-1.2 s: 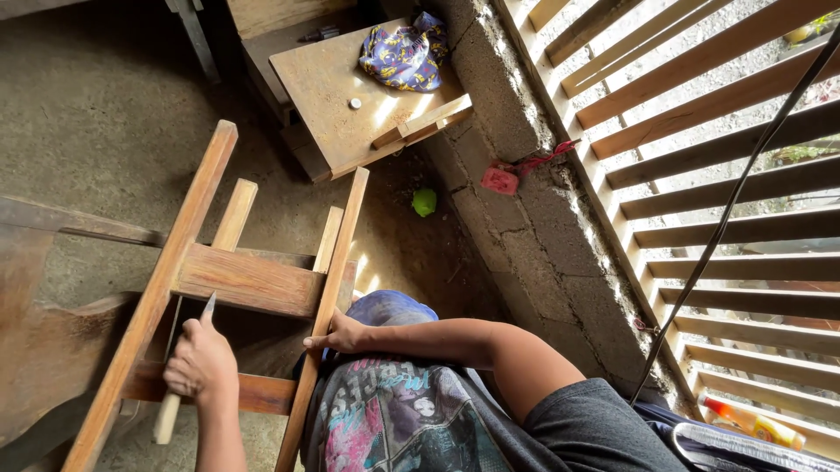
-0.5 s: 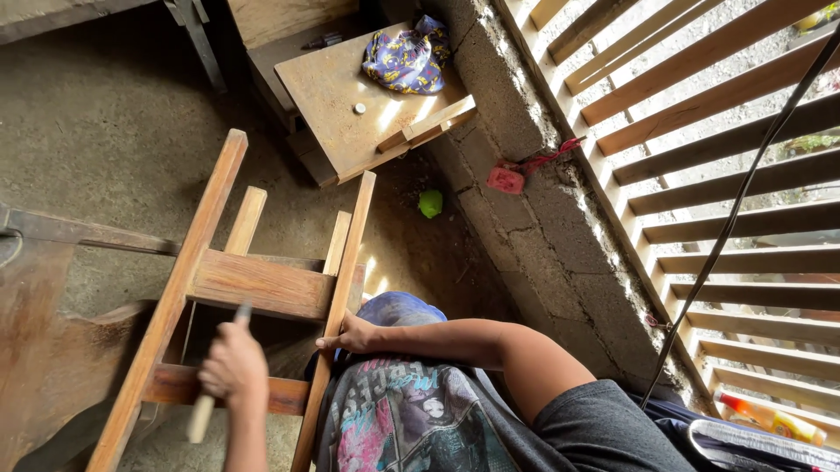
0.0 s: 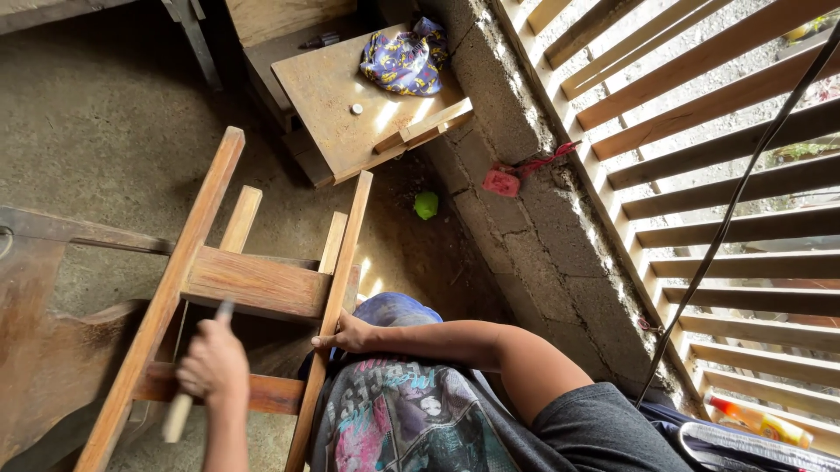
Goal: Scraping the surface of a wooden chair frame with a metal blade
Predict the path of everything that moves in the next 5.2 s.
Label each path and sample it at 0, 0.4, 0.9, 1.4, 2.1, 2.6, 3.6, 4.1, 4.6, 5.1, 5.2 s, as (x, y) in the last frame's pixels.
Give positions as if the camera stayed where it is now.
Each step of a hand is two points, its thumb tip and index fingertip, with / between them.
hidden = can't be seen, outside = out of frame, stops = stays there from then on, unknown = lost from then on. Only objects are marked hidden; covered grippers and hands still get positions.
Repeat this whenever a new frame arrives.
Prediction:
metal scraping knife with pale wooden handle: (198, 371) (188, 363) (202, 361) (232, 362) (174, 357) (206, 356) (269, 362) (271, 362) (262, 358) (227, 355) (275, 360)
left hand: (229, 312)/(218, 338) (219, 304)/(207, 330) (238, 306)/(223, 331) (261, 318)/(250, 336) (206, 308)/(194, 324) (243, 306)/(225, 323) (304, 322)/(288, 335) (303, 321)/(286, 335) (290, 317)/(277, 333) (258, 315)/(246, 328) (302, 325)/(286, 331)
right hand: (314, 342)/(318, 330) (315, 336)/(322, 328) (315, 338)/(325, 315) (315, 337)/(326, 314) (314, 334)/(328, 314) (312, 334)/(327, 316) (315, 333)/(328, 317) (313, 335)/(330, 319) (311, 336)/(329, 319) (317, 340)/(325, 345) (317, 333)/(326, 331)

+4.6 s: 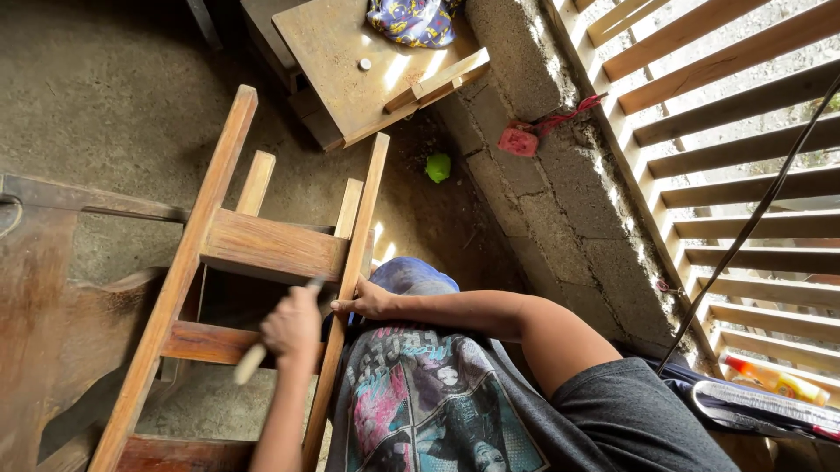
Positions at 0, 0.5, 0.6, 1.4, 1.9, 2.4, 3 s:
metal scraping knife with pale wooden handle: (280, 329) (245, 326) (292, 331) (205, 325) (238, 329) (286, 337) (287, 330)
left hand: (305, 288)/(292, 304) (273, 286)/(261, 300) (318, 296)/(302, 302) (229, 285)/(213, 294) (268, 289)/(251, 295) (312, 299)/(296, 311) (310, 295)/(300, 308)
right hand: (327, 307)/(344, 290) (333, 311)/(341, 316) (332, 304)/(342, 301) (331, 313)/(346, 299) (332, 313)/(347, 299) (330, 312)/(345, 296) (335, 312)/(338, 302)

